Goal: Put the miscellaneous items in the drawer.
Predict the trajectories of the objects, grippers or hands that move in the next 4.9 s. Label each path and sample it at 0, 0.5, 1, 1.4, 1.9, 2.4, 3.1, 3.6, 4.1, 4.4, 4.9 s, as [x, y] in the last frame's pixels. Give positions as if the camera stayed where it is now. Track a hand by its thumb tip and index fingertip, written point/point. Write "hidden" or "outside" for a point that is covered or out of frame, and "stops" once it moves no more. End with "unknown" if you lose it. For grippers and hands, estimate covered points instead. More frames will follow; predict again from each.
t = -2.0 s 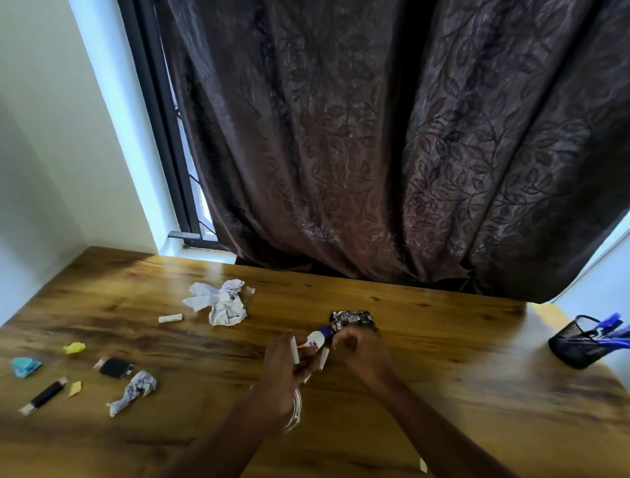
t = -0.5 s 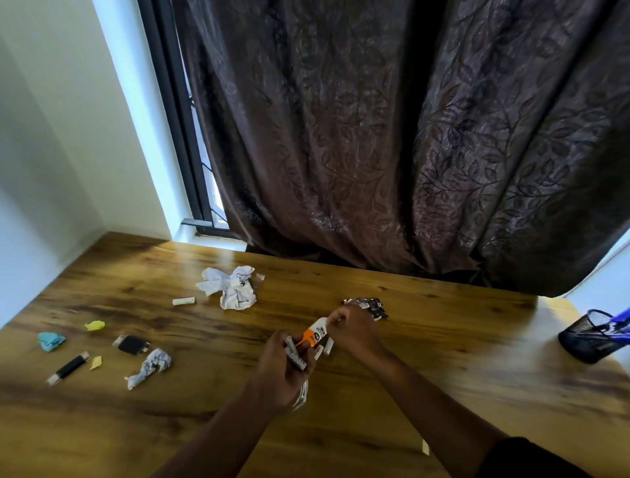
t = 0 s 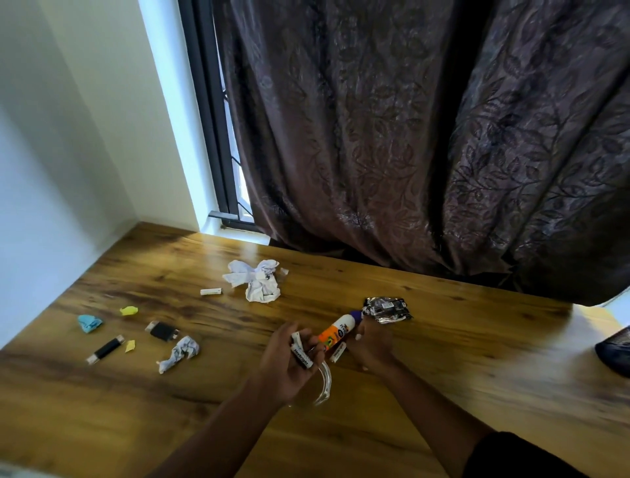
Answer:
bunch of white batteries: [300, 351] [311, 350] [298, 356] [292, 358] [296, 354] [292, 361] [260, 371] [219, 379] [171, 376] [172, 370] [213, 357]
white battery: [211, 292] [211, 292] [211, 292] [211, 292] [211, 292] [211, 292] [211, 292] [211, 292] [210, 303] [209, 309] [217, 330]
white battery: [338, 352] [338, 353] [339, 353] [338, 342] [336, 325] hidden hidden hidden hidden hidden hidden
left hand: [299, 323]/[312, 334] [311, 324]/[333, 328] [300, 328]/[316, 336] [293, 332]/[311, 339] [293, 326]/[314, 334] [306, 342]/[317, 339] [275, 361]/[280, 346] [232, 368]/[241, 355] [183, 366]/[195, 353] [173, 347]/[196, 347] [214, 331]/[235, 330]
right hand: [346, 338]/[353, 330] [309, 342]/[312, 326] [342, 346]/[347, 351] [324, 355]/[341, 342] [332, 329]/[339, 328] [318, 336]/[315, 335] [309, 333]/[303, 329] [241, 304]/[235, 299] [207, 298]/[201, 292] [211, 311]/[207, 301] [217, 335]/[220, 320]

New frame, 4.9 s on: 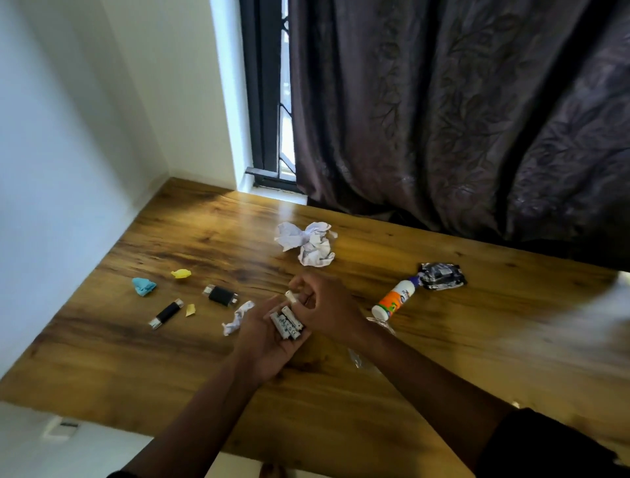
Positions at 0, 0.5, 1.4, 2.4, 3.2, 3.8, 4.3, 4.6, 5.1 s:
bunch of white batteries: [286, 323] [347, 328] [383, 346] [381, 346] [381, 349] [381, 349] [381, 349] [377, 347] [366, 355]
white battery: [291, 297] [357, 314] hidden hidden hidden hidden hidden hidden hidden
left hand: [288, 298]/[304, 296] [353, 308]/[366, 310] [385, 334]/[392, 336] [377, 310]/[373, 320] [379, 348]/[368, 333] [371, 346]/[366, 329] [391, 376]/[369, 325] [368, 357]/[374, 329] [356, 354]/[369, 339]
right hand: [292, 302]/[292, 287] [372, 315]/[366, 303] [392, 343]/[383, 335] [390, 334]/[380, 326] [376, 344]/[375, 322] [372, 343]/[374, 322] [392, 348]/[387, 322] [372, 379]/[377, 320] [358, 387]/[366, 323]

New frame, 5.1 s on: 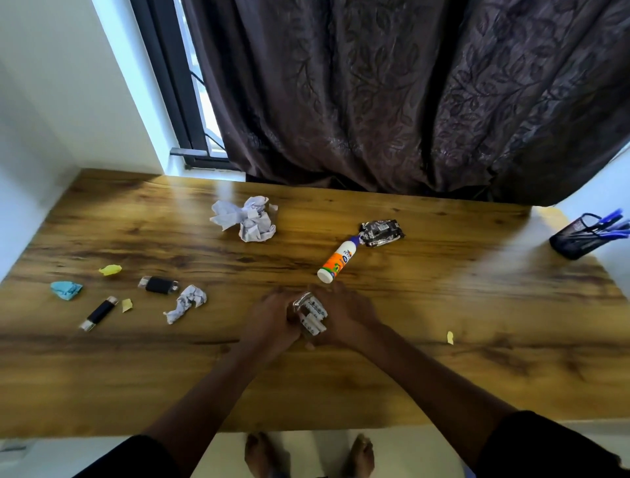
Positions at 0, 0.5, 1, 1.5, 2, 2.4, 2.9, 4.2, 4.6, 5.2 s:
bunch of white batteries: [311, 315] [309, 334] [314, 328] stops
clear glass bowl: [309, 315] [308, 334] [315, 328] stops
wooden desk drawer: hidden hidden [203, 436] [203, 436] [172, 432] [178, 441] [176, 463] outside outside outside
left hand: [299, 316]/[312, 300] [307, 344]/[297, 312] [231, 428]/[238, 424] [169, 445]/[200, 448] [123, 435]/[175, 416] [116, 461]/[170, 442] outside outside outside outside
right hand: [307, 346]/[309, 287] [307, 373]/[306, 305] [283, 431]/[278, 403] [293, 444]/[290, 447] [286, 444]/[287, 429] [285, 471]/[284, 453] outside outside outside outside

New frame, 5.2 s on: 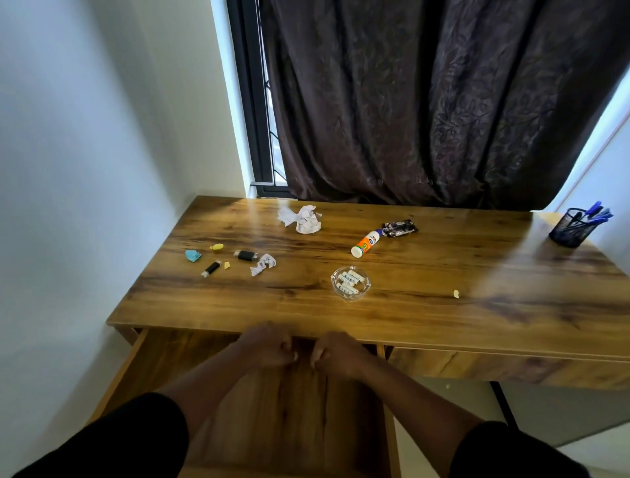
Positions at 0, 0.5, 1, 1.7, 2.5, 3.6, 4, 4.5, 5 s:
bunch of white batteries: [349, 282] [349, 282] [342, 280] [294, 355] [288, 382] [292, 376] stops
clear glass bowl: [350, 283] [346, 281] [343, 281] [294, 356] [291, 381] [293, 376] stops
white and orange glue bottle: [366, 243] [366, 243] [366, 243] [366, 243] [366, 243] [365, 240] [360, 244] [302, 274] [332, 389]
left hand: [295, 356]/[286, 357] [291, 324]/[291, 288] [290, 325]/[289, 290] [279, 323]/[287, 290] [276, 323]/[279, 288] [278, 317]/[282, 276] [279, 319]/[283, 278] [278, 321]/[279, 280] [273, 325]/[277, 290]
right hand: [316, 364]/[315, 368] [335, 292]/[354, 268] [331, 291]/[352, 263] [282, 376]/[289, 329] [282, 404]/[286, 363] [351, 238]/[362, 233] [347, 245]/[362, 245] [288, 291]/[301, 277] [334, 417]/[335, 391]

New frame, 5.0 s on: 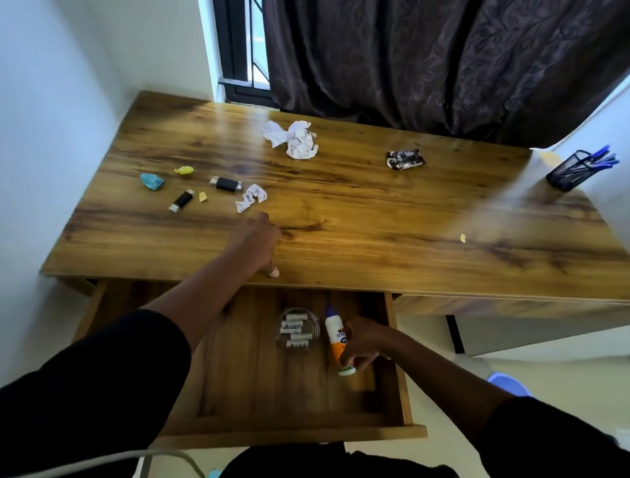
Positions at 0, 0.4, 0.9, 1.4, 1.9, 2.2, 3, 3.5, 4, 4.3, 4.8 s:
slim black USB stick: [181, 200] [181, 200] [181, 200] [186, 195] [185, 191] [180, 189] [266, 350] [295, 384] [296, 389] [296, 401] [296, 401]
wide black USB stick: [226, 184] [226, 184] [226, 184] [226, 184] [218, 181] [209, 174] [294, 343] [314, 373] [318, 381] [326, 395] [326, 395]
left hand: [276, 279]/[276, 235] [277, 279]/[279, 233] [279, 272]/[276, 232] [187, 198]/[179, 184] [188, 191]/[185, 180] [187, 188]/[187, 179] [274, 354]/[274, 341] [298, 369]/[298, 362] [294, 374]/[295, 368] [299, 379]/[299, 364] [312, 464]/[315, 389]
right hand: [345, 370]/[340, 341] [327, 360]/[338, 333] [306, 304]/[325, 308] [242, 195]/[238, 190] [229, 185]/[213, 172] [219, 181]/[204, 168] [279, 349]/[288, 330] [308, 372]/[311, 346] [314, 382]/[316, 348] [322, 367]/[321, 350] [333, 441]/[320, 394]

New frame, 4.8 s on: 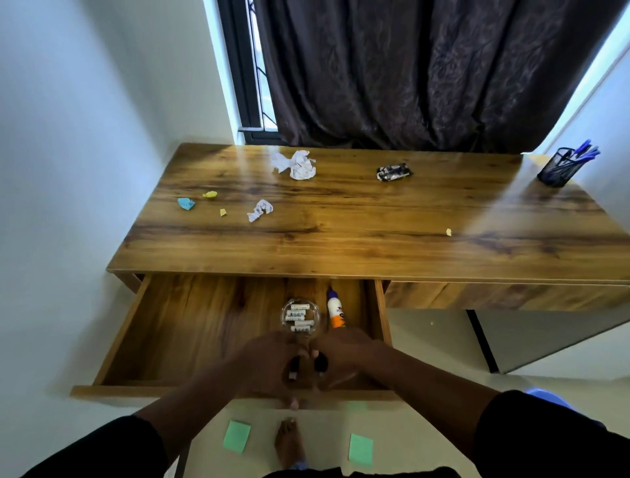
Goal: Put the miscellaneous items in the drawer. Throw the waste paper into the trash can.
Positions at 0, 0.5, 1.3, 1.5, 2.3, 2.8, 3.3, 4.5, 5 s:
wooden desk drawer: [246, 335] [247, 340] [249, 312] [246, 306] [251, 291] [251, 286] [248, 283] hidden hidden
left hand: [301, 408]/[310, 357] [303, 402]/[296, 318] [302, 337]/[293, 266] [301, 321]/[294, 258] [301, 291]/[304, 234] [299, 283]/[303, 237] [300, 275]/[306, 239] [339, 204]/[341, 197] [338, 205]/[342, 198]
right hand: [319, 389]/[310, 355] [323, 401]/[309, 327] [320, 338]/[321, 266] [320, 324]/[320, 255] [322, 293]/[317, 239] [321, 283]/[314, 238] [322, 281]/[316, 242] [395, 167]/[399, 179] [390, 160]/[408, 165]

